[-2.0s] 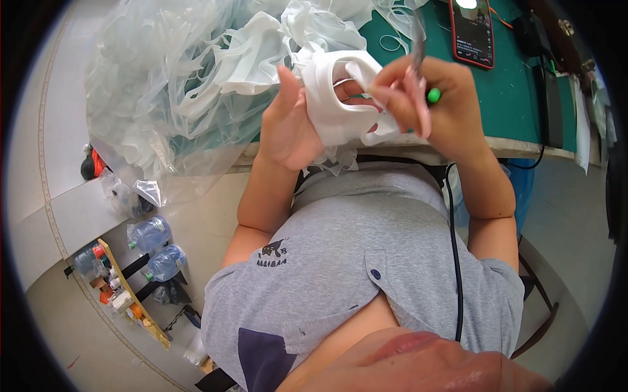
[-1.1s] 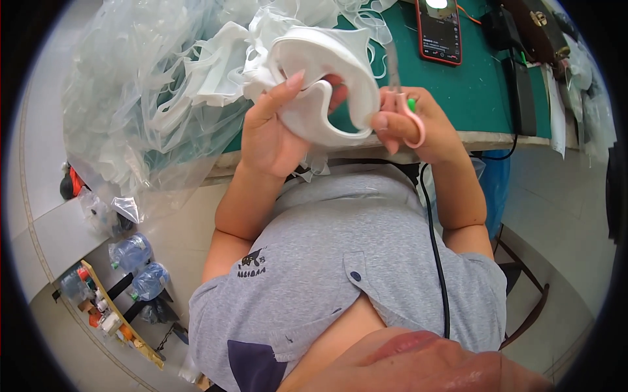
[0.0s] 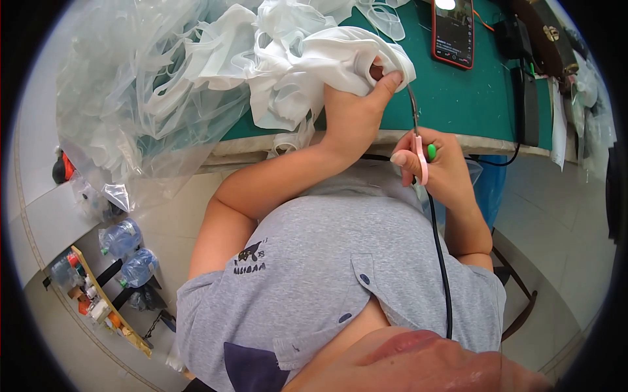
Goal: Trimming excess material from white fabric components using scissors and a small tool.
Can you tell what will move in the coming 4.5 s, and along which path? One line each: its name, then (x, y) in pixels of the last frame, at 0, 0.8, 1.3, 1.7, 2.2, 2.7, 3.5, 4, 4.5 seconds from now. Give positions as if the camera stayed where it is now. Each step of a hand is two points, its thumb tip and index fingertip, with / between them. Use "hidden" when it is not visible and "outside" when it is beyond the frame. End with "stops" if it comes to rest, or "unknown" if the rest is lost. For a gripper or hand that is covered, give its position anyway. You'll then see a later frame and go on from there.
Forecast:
white goggle mask skirt: (355, 61) (353, 58) (356, 66) (354, 64) (338, 60) stops
pink-handled scissors: (417, 137) (425, 131) (428, 94) (448, 83) (454, 99) (418, 127) stops
green-handled pick tool: (432, 151) (436, 144) (435, 112) (459, 95) (463, 116) (438, 138) stops
left hand: (400, 74)/(385, 67) (390, 74)/(373, 53) (394, 95)/(399, 62) (393, 95)/(390, 60) (383, 72)/(366, 52) (383, 67)/(356, 59) (378, 69)/(359, 44) stops
right hand: (391, 158)/(402, 160) (405, 137)/(408, 143) (400, 102)/(397, 100) (418, 96)/(415, 99) (421, 112)/(417, 120) (416, 133)/(404, 173) stops

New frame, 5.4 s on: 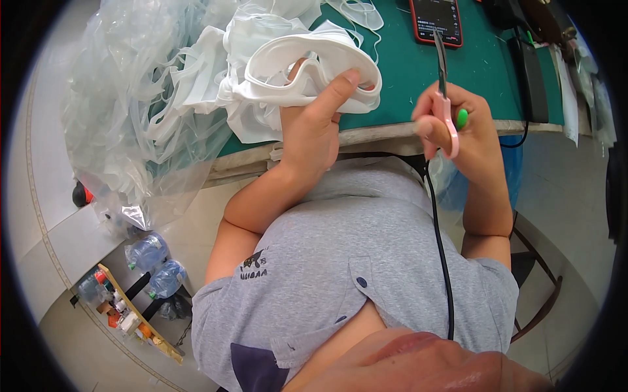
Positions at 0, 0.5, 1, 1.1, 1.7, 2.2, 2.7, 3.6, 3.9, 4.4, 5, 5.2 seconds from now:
white goggle mask skirt: (310, 72) (322, 81) (319, 81) (319, 78) (319, 77) (319, 76) (296, 89) (283, 102) (284, 101) (254, 95) (288, 100) (303, 114)
pink-handled scissors: (443, 98) (411, 70) (429, 72) (440, 93) (409, 127) (419, 123) (376, 89) outside outside (407, 81) (436, 109) (436, 109)
green-handled pick tool: (461, 118) (431, 91) (444, 96) (460, 115) (434, 130) (444, 129) (398, 97) outside outside (439, 83) (366, 131) (403, 107)
left hand: (355, 73)/(336, 48) (376, 84)/(368, 79) (361, 77)/(358, 73) (361, 74)/(354, 68) (362, 78)/(354, 68) (366, 83)/(359, 77) (335, 100)/(334, 78) (336, 134)/(315, 71) (310, 108)/(323, 69) (246, 99)/(261, 85) (254, 91)/(280, 66) (266, 93)/(289, 76)
right hand: (408, 122)/(417, 117) (378, 89)/(381, 92) (394, 86)/(402, 92) (409, 123)/(414, 125) (421, 149)/(412, 171) (413, 155)/(417, 166) (368, 98)/(357, 82) outside outside (418, 96)/(427, 76) (328, 138)/(333, 115) (366, 97)/(360, 92)

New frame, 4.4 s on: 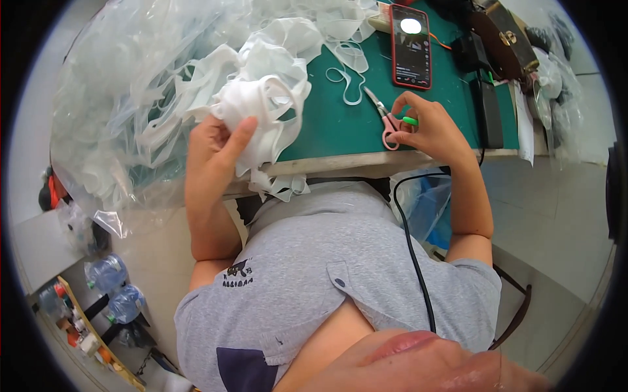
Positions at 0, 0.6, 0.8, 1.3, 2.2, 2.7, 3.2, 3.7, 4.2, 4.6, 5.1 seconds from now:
white goggle mask skirt: (259, 116) (290, 124) (302, 137) (299, 131) (286, 130) (289, 121) (342, 98) (286, 112) (292, 135) (283, 144) (288, 132)
pink-handled scissors: (386, 118) (408, 132) stops
green-handled pick tool: (409, 121) (353, 156) (385, 137) (393, 127) (364, 136) (357, 113) (425, 72) (368, 70) (354, 98) (354, 128) (361, 117)
left hand: (255, 118)/(264, 109) (265, 111)/(284, 95) (272, 115)/(291, 105) (284, 119)/(301, 107) (285, 122)/(297, 101) (256, 104)/(285, 83) (242, 109)/(282, 99) (317, 134)/(292, 48) (274, 146)/(274, 137) (265, 129)/(266, 122) (272, 121)/(268, 117)
right hand: (391, 131)/(400, 115) (321, 160)/(327, 141) (357, 127)/(352, 123) (363, 128)/(366, 115) (337, 129)/(336, 116) (331, 115)/(333, 101) (389, 64)/(398, 56) (314, 105)/(334, 88) (321, 102)/(329, 89) (310, 132)/(328, 116) (326, 109)/(328, 97)

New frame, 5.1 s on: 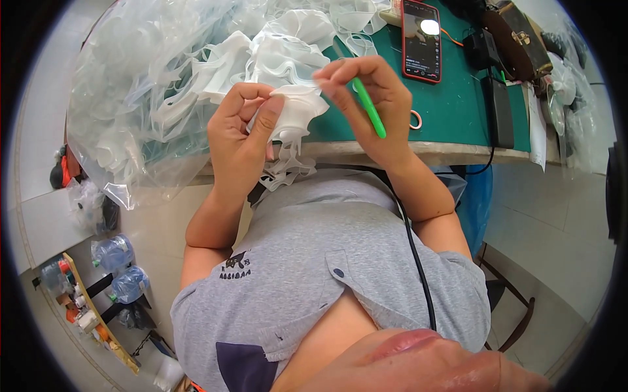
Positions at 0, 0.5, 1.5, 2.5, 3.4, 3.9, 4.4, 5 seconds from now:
white goggle mask skirt: (294, 111) (294, 109) (286, 128) (285, 100) (295, 101) (292, 106) (296, 115) (294, 142)
pink-handled scissors: (414, 119) (414, 119) (414, 119) (414, 119) (372, 140) (352, 129) (353, 130) (353, 142)
green-handled pick tool: (365, 100) (362, 144) (402, 103) (430, 127) (398, 146) (386, 137) (388, 139) (390, 141)
left hand: (279, 99)/(276, 96) (287, 93)/(284, 94) (274, 106)/(274, 105) (286, 106)/(287, 95) (297, 108)/(302, 94) (299, 114)/(302, 102) (303, 126)/(305, 110) (304, 153)/(313, 135)
right hand: (331, 92)/(334, 80) (323, 123)/(319, 112) (347, 108)/(338, 100) (408, 96)/(404, 82) (372, 163)/(371, 136) (359, 153)/(358, 130) (360, 156)/(359, 130) (371, 161)/(363, 134)

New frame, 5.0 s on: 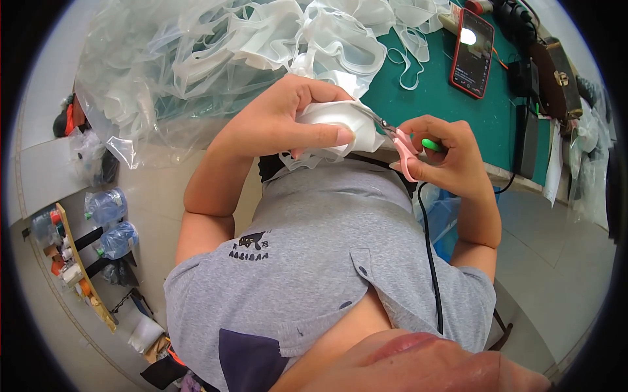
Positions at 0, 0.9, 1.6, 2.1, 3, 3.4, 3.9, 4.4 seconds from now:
white goggle mask skirt: (339, 125) (362, 108) (348, 116) (339, 109) (336, 108) (331, 122) (338, 116) (324, 95)
pink-handled scissors: (394, 137) (420, 90) (422, 94) stops
green-handled pick tool: (431, 145) (441, 104) (397, 105) (381, 125) (396, 115) (368, 147) (410, 146) (345, 112)
left hand: (351, 140)/(357, 122) (375, 138)/(369, 115) (353, 107)/(351, 113) (330, 87)/(335, 96) (348, 128)/(344, 92) (332, 103)/(329, 82) (307, 56)/(303, 42) (313, 46)/(307, 37)
right hand: (408, 161)/(404, 132) (416, 111)/(422, 108) (362, 124)/(379, 109) (354, 144)/(370, 132) (360, 115)/(369, 109) (345, 152)/(360, 141) (375, 167)/(386, 152) (323, 133)/(336, 111)

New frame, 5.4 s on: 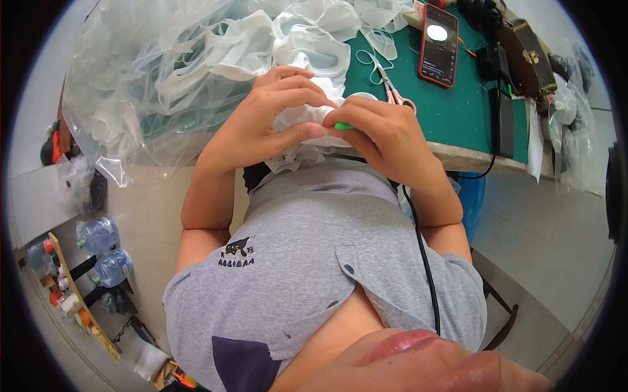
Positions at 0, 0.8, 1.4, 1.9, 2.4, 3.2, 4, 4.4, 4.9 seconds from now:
white goggle mask skirt: (316, 116) (322, 93) (305, 97) (278, 58) (281, 62) (284, 61) (287, 63) stops
pink-handled scissors: (391, 90) (391, 90) (391, 90) (391, 102) (373, 111) (348, 107) (344, 102) (346, 98) (343, 60)
green-handled pick tool: (344, 125) (381, 96) (408, 112) (402, 109) (399, 133) (380, 133) (377, 127) (379, 121) (364, 61)
thin white loop of trimmed scrap: (371, 65) (371, 65) (371, 65) (371, 65) (366, 75) (349, 119) (344, 115) (344, 110) hidden
left hand: (322, 133)/(330, 105) (316, 126)/(321, 114) (261, 79)/(275, 67) (301, 78)/(298, 57) (295, 72)/(297, 51) (310, 82)/(300, 51) (313, 86)/(302, 55) (319, 94)/(309, 63) (317, 95)/(311, 68)
right hand: (341, 131)/(335, 122) (349, 98)/(353, 96) (380, 104)/(379, 97) (401, 118)/(404, 103) (377, 127)/(380, 106) (354, 127)/(357, 106) (349, 120)/(354, 100) (353, 118)/(356, 96) (340, 74)/(346, 45)

